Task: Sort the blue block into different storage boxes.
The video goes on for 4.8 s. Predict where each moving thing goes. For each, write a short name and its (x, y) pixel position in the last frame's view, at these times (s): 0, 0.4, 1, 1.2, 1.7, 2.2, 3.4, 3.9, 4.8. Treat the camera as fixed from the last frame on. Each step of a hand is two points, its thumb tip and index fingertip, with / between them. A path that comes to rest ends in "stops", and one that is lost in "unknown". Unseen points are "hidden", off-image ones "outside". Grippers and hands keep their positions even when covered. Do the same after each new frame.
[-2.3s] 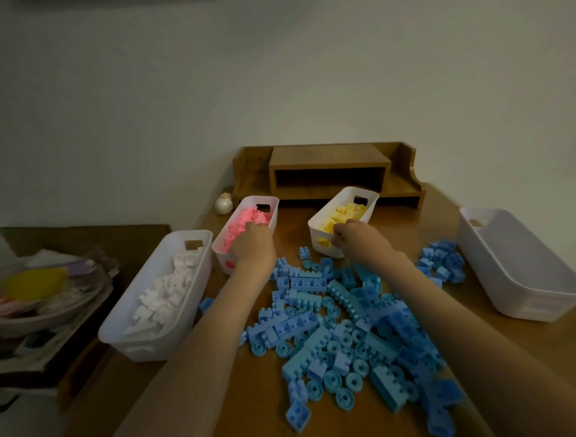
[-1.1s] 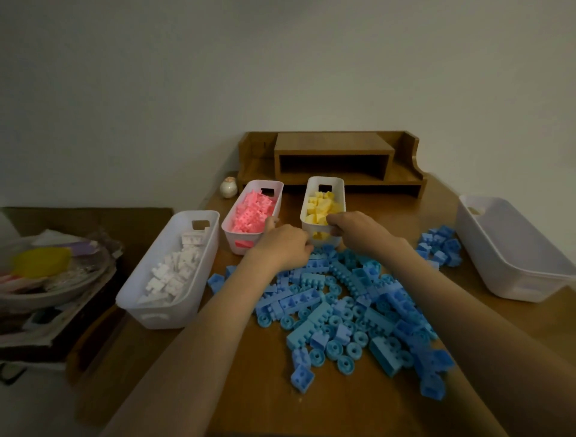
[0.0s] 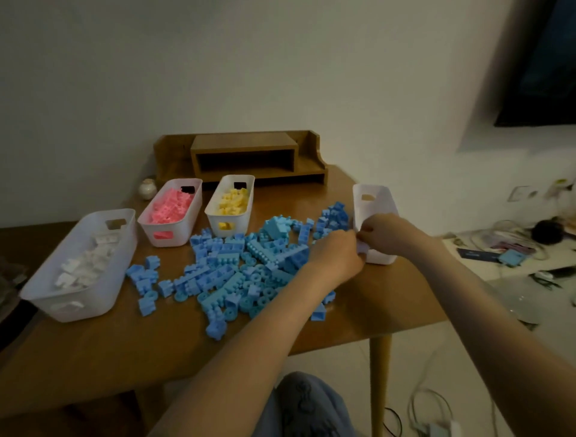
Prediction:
small white storage box: hidden hidden hidden hidden hidden hidden (363, 200) (379, 215) (295, 180)
large empty white storage box: (375, 214) (379, 215) (377, 220) (377, 220) (377, 220) (377, 220) (354, 215) (355, 229) (363, 222)
left hand: (361, 245)/(356, 247) (343, 247)/(340, 247) (338, 244)/(334, 246) (311, 227)/(307, 215) (173, 198)/(171, 205) (259, 209)/(267, 195) (383, 244)/(366, 202) (371, 245)/(356, 208) (262, 217)/(267, 208)
right hand: (361, 224)/(365, 234) (353, 229)/(351, 214) (336, 224)/(326, 224) (310, 213)/(307, 212) (218, 220)/(217, 223) (276, 212)/(269, 205) (365, 213)/(369, 232) (390, 197)/(394, 208) (300, 181)/(303, 186)

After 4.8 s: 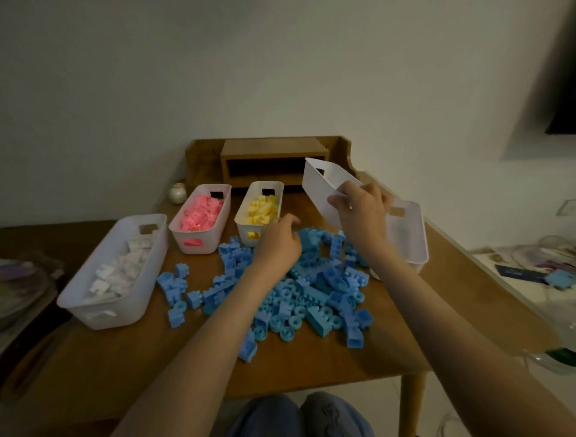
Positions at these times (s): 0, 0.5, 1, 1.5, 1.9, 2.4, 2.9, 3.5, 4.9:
small white storage box: (330, 191) (303, 198) (307, 204) (307, 204) (307, 204) (305, 204) (302, 201) (304, 209) (300, 212)
large empty white storage box: (404, 236) (404, 236) (423, 237) stops
large teal car-base block: (310, 239) (310, 239) (310, 239) (307, 240) (306, 241) (301, 239) (301, 239) (305, 247) (292, 232)
left hand: (293, 229)/(298, 219) (301, 232)/(298, 211) (320, 248)/(314, 230) (318, 247)/(314, 250) (307, 250)/(301, 224) (298, 248)/(292, 224) (297, 248)/(292, 224) (307, 258)/(297, 230) (278, 231)/(281, 223)
right hand: (336, 193)/(338, 197) (299, 207)/(294, 199) (369, 231)/(359, 211) (351, 226)/(343, 209) (336, 227)/(340, 218) (322, 217)/(319, 210) (320, 217)/(318, 224) (319, 231)/(312, 232) (329, 221)/(327, 188)

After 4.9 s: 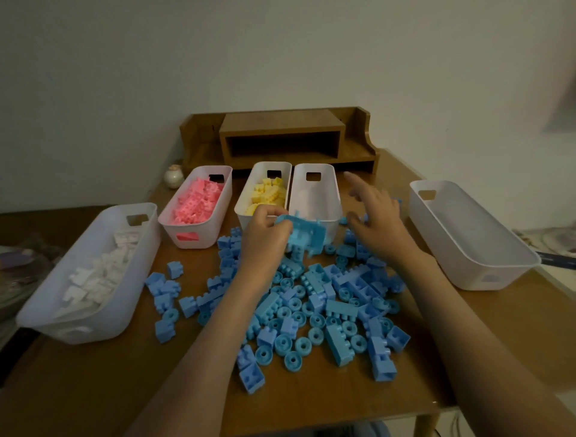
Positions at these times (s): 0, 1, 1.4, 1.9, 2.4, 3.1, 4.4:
large teal car-base block: (304, 234) (290, 233) (290, 229) (288, 229) (283, 229) hidden hidden
left hand: (287, 224)/(290, 214) (341, 279)/(349, 263) (333, 277)/(336, 270) (335, 271)/(325, 266) (334, 258)/(328, 260) (316, 225)/(317, 231) (310, 221)/(317, 210)
right hand: (348, 210)/(346, 171) (349, 227)/(337, 225) (347, 236)/(342, 237) (342, 210)/(345, 215) (342, 229)/(354, 232) (346, 242)/(356, 238) (350, 203)/(340, 186)

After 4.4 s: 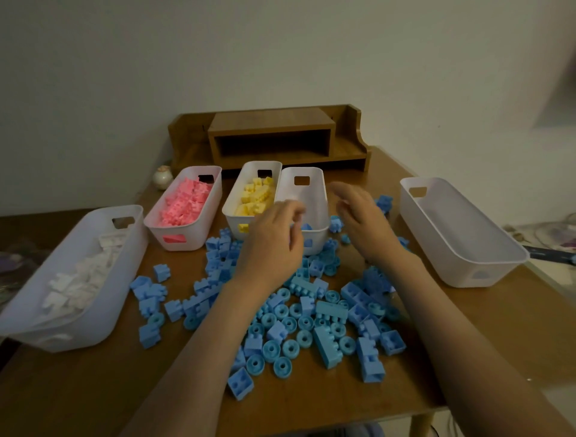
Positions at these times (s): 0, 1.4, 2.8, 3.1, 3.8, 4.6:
long blue block: hidden hidden hidden hidden (340, 262) (311, 245)
left hand: (298, 220)/(305, 209) (292, 215)/(290, 197) (289, 234)/(299, 229) (360, 273)/(378, 264) (333, 264)/(327, 254) (327, 231)/(305, 245)
right hand: (340, 202)/(329, 184) (348, 217)/(339, 184) (327, 210)/(324, 190) (370, 221)/(381, 225) (348, 242)/(342, 240) (334, 255)/(331, 250)

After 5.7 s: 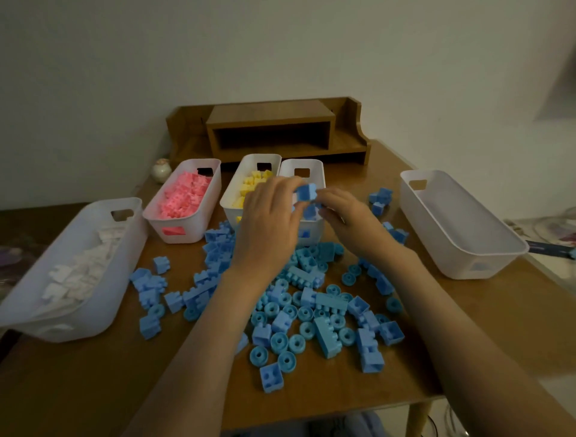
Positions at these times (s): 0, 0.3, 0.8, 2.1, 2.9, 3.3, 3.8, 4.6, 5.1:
long blue block: (305, 193) (281, 183) (298, 234) (302, 210) (302, 210) (302, 210) (302, 210) hidden hidden
left hand: (305, 195)/(299, 179) (285, 185)/(280, 177) (295, 196)/(305, 186) (306, 233)/(316, 233) (299, 224)/(305, 230) (299, 223)/(305, 225) (293, 222)/(299, 213) (286, 215)/(278, 238) (307, 233)/(290, 248)
right hand: (322, 207)/(306, 199) (308, 215)/(306, 172) (312, 195)/(297, 189) (317, 199)/(321, 185) (355, 218)/(347, 214) (331, 225)/(330, 217) (316, 200)/(313, 194) (314, 220)/(321, 233) (321, 224)/(301, 209)

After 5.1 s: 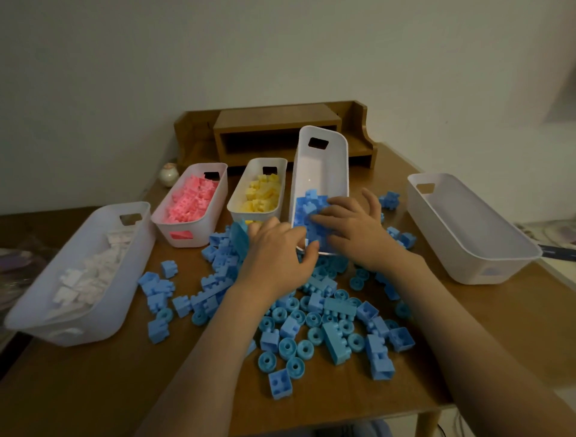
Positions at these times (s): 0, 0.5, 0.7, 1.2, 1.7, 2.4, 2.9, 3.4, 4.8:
small white storage box: (320, 187) (307, 202) stops
left hand: (315, 237)/(298, 252) (315, 230)/(313, 221) (325, 248)/(325, 247) (330, 263)/(333, 258) (333, 260)/(329, 245) (340, 263)/(331, 250) (327, 251)/(327, 248) (344, 270)/(343, 259) (308, 201)/(322, 199)
right hand: (329, 229)/(309, 213) (376, 212)/(395, 183) (366, 219)/(373, 208) (380, 214)/(381, 224) (334, 239)/(329, 237) (329, 242)/(325, 249) (327, 263)/(325, 252) (338, 222)/(337, 223) (316, 207)/(309, 192)

